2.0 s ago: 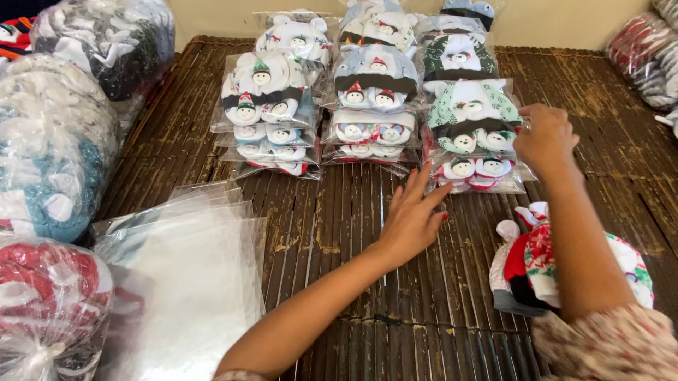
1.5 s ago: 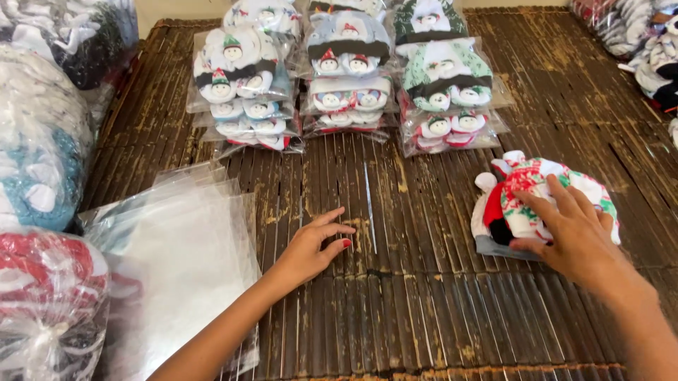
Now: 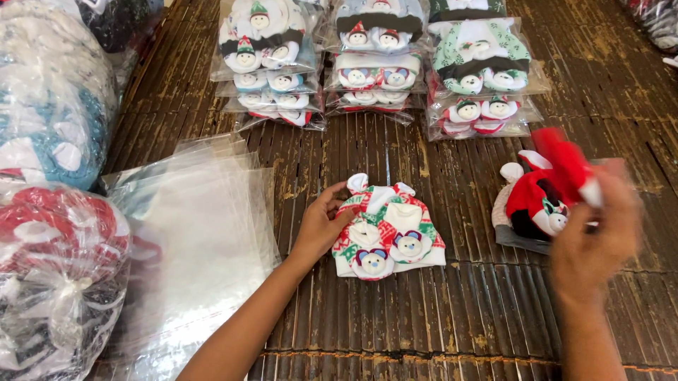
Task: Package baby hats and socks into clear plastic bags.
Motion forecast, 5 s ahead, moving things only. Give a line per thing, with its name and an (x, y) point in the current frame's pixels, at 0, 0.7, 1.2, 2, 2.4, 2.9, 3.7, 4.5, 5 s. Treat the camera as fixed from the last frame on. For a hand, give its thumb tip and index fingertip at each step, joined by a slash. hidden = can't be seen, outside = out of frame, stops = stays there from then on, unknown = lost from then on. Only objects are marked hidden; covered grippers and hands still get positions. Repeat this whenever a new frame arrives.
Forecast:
red, green and white patterned baby hat: (389, 228) (386, 224) (387, 221) (395, 224) (397, 222) (397, 219) (399, 219) (397, 206) (395, 215)
patterned baby sock with blue bear face: (370, 250) (366, 248) (370, 243) (373, 239) (375, 237) (377, 234) hidden (390, 255) (376, 265)
patterned baby sock with blue bear face: (408, 233) (405, 233) (408, 230) (429, 195) (455, 198) (462, 206) stops
red baby sock with snowman face: (569, 167) (589, 202) stops
left hand: (356, 213)/(347, 185) (341, 210)/(352, 189) (342, 208)/(351, 185) (368, 225)/(371, 205) (368, 222)/(369, 200) (368, 210)/(368, 193) (379, 270)/(384, 239) (376, 225)/(380, 215) (374, 246)/(384, 230)
right hand: (594, 195)/(593, 169) (414, 213)/(418, 219) (403, 209)/(426, 187) (450, 210)/(441, 188) (457, 232)/(441, 198) (435, 228)/(422, 222) (458, 199)/(454, 194) (398, 275)/(392, 257) (385, 291)/(381, 245)

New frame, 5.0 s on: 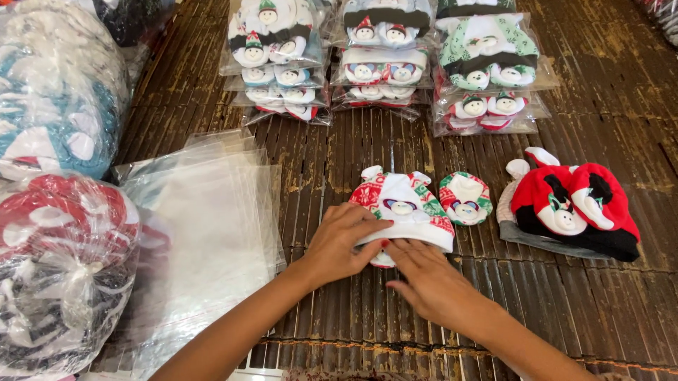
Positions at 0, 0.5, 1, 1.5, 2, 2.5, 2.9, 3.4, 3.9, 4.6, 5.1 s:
patterned baby sock with blue bear face: (465, 199) (465, 199) (465, 199) (465, 199) (465, 199) (463, 190) (408, 252) (422, 249) (424, 250) (425, 256) (427, 262)
left hand: (379, 240)/(389, 224) (366, 247)/(384, 236) (359, 239)/(384, 231) (372, 252)/(386, 230) (369, 259)/(384, 235) (404, 252)/(405, 235) (396, 224)/(403, 221) (404, 236)/(407, 231) (393, 243)/(421, 227) (405, 253)/(425, 233) (410, 257)/(429, 234)
right hand: (390, 284)/(386, 239) (386, 270)/(388, 250) (387, 277)/(378, 259) (418, 248)/(411, 240) (416, 250)/(409, 240) (471, 208)/(466, 190) (414, 282)/(393, 263) (427, 264)/(414, 241) (448, 250)/(436, 239) (428, 273)/(428, 264) (431, 283)/(432, 279)

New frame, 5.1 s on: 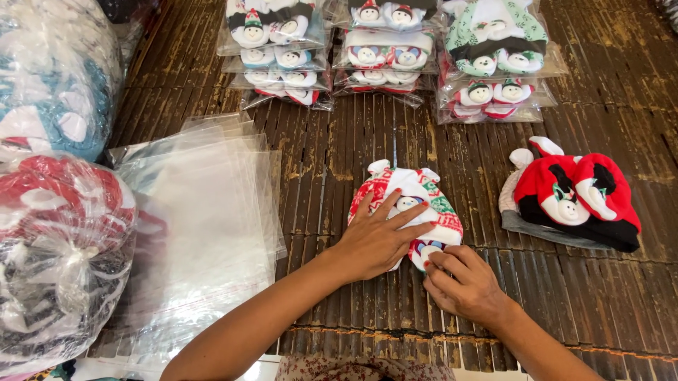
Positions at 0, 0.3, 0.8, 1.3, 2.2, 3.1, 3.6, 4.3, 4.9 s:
red, green and white patterned baby hat: (406, 206) (407, 207) (407, 205) (405, 207) (407, 195) (407, 194) (407, 194) (405, 191) (429, 200)
patterned baby sock with blue bear face: (395, 262) (395, 262) (389, 259) (379, 256) (386, 242) (387, 241) (387, 241) (385, 239) (410, 253)
patterned baby sock with blue bear face: (427, 253) (423, 256) (425, 258) (424, 258) (430, 237) (432, 240) (433, 242) (430, 235) (462, 247)
clear plastic bag: hidden hidden hidden hidden (206, 229) (279, 184) (365, 159) (355, 161) (357, 157)
left hand: (408, 248)/(429, 225) (407, 248)/(429, 226) (395, 246)/(404, 233) (356, 256)/(367, 250) (354, 259)/(365, 255) (320, 199)/(311, 197) (369, 208)/(379, 191) (364, 205)/(367, 203) (352, 181)/(361, 175)
right hand: (430, 273)/(431, 269) (428, 279)/(425, 271) (431, 273)/(434, 237) (424, 280)/(427, 239) (408, 251)/(402, 215) (364, 271)/(374, 194) (426, 181)/(427, 191) (424, 200)/(442, 198) (447, 208)/(454, 183)

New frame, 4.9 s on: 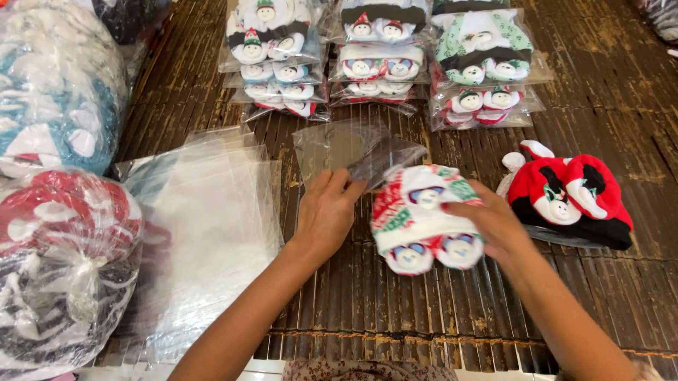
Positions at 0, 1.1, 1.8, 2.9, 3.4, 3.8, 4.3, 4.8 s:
red, green and white patterned baby hat: (426, 204) (387, 247) (407, 241) (400, 232) (392, 223) (386, 213) stops
patterned baby sock with blue bear face: (409, 257) (409, 299) (407, 303) (401, 290) (395, 281) (389, 273) (397, 268) (378, 271)
patterned baby sock with blue bear face: (460, 250) hidden hidden (441, 265) (429, 257) (420, 244) (431, 238) (421, 246)
clear plastic bag: (355, 164) (353, 176) (347, 171) (352, 178) (363, 182) (363, 191) (383, 194) (379, 197)
left hand: (351, 188)/(360, 181) (372, 221)/(378, 216) (393, 224)/(407, 207) (383, 233)/(396, 202) (391, 229)/(408, 196) (395, 239)/(415, 208) (407, 247)/(435, 226) (382, 240)/(390, 209)
right hand: (444, 212)/(450, 187) (416, 237)/(397, 210) (383, 268)/(374, 227) (452, 226)/(445, 226) (415, 236)/(419, 214) (424, 221)/(417, 223) (450, 250)/(438, 231) (387, 297)/(385, 259)

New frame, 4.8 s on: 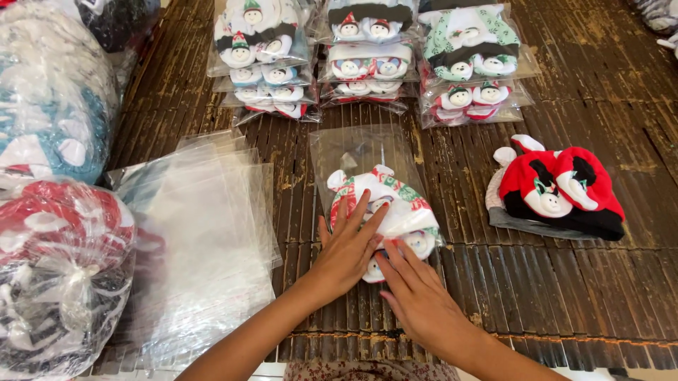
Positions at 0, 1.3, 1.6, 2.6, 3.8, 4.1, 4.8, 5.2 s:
red, green and white patterned baby hat: (381, 207) (364, 169) (361, 159) (359, 158) (368, 164) (374, 150) (378, 167) (381, 164)
patterned baby sock with blue bear face: (374, 270) hidden (342, 193) (352, 199) (358, 203) (361, 178) (365, 201) (366, 200)
patterned baby sock with blue bear face: (416, 244) (401, 190) (393, 182) (387, 183) (396, 190) (399, 166) (403, 194) (405, 195)
clear plastic bag: (373, 196) (365, 176) (364, 174) (364, 179) (374, 187) (376, 163) (379, 174) (380, 171)
left hand: (377, 239)/(385, 208) (372, 222)/(387, 199) (374, 219)/(390, 196) (372, 256)/(374, 232) (332, 221)/(330, 220) (325, 195)/(327, 196) (326, 218)/(333, 219) (333, 221)/(338, 209)
right hand: (384, 296)/(380, 258) (362, 235)/(354, 192) (355, 222)/(344, 177) (442, 191)/(439, 199) (426, 196)/(424, 199) (438, 169)/(433, 169) (436, 196)/(434, 198) (433, 194)/(441, 184)

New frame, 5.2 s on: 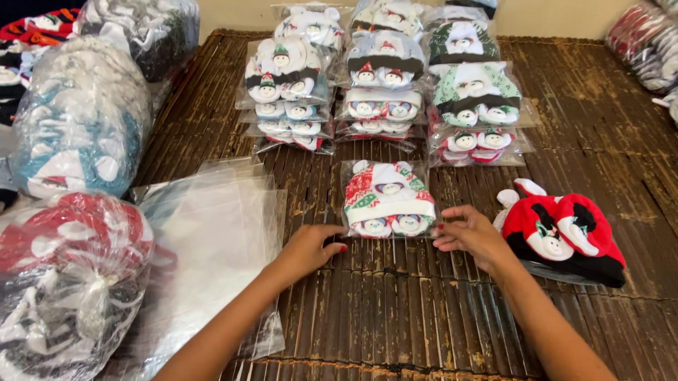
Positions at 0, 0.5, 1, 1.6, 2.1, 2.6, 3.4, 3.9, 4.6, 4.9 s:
red, green and white patterned baby hat: (389, 193) (385, 192) (484, 95) (485, 68) stops
patterned baby sock with blue bear face: (373, 226) (371, 222) (461, 149) (473, 98) stops
patterned baby sock with blue bear face: (410, 223) (406, 219) (507, 142) (509, 92) stops
clear plastic bag: (388, 200) (384, 198) (486, 101) (487, 74) stops
red and black baby hat with white ears: (563, 239) (563, 239) (563, 239) (563, 239) (568, 219) (576, 210) (406, 255) (397, 247) (394, 248) (401, 248)
red baby sock with snowman face: (546, 231) (546, 231) (546, 231) (546, 231) (554, 226) (553, 208) (380, 270) (373, 259) (376, 259) (375, 253)
red baby sock with snowman face: (582, 225) (582, 225) hidden hidden (595, 214) (598, 208) (418, 249) (410, 243) (467, 236) (467, 236)
left hand: (341, 246)/(345, 234) (344, 223)/(338, 202) (425, 152)/(434, 151) (446, 158)/(463, 132) (381, 243)/(393, 234) (380, 264)/(392, 260) (376, 244)/(377, 210) (372, 233)/(367, 203) (366, 218)/(361, 197) (353, 212)/(358, 198)
right hand: (437, 224)/(445, 214) (423, 212)/(428, 190) (539, 138)/(535, 119) (535, 101)/(525, 73) (535, 275)/(530, 219) (567, 227)/(559, 206) (444, 222)/(442, 217) (418, 239)/(425, 226) (409, 262)/(406, 235) (388, 281)/(378, 259)

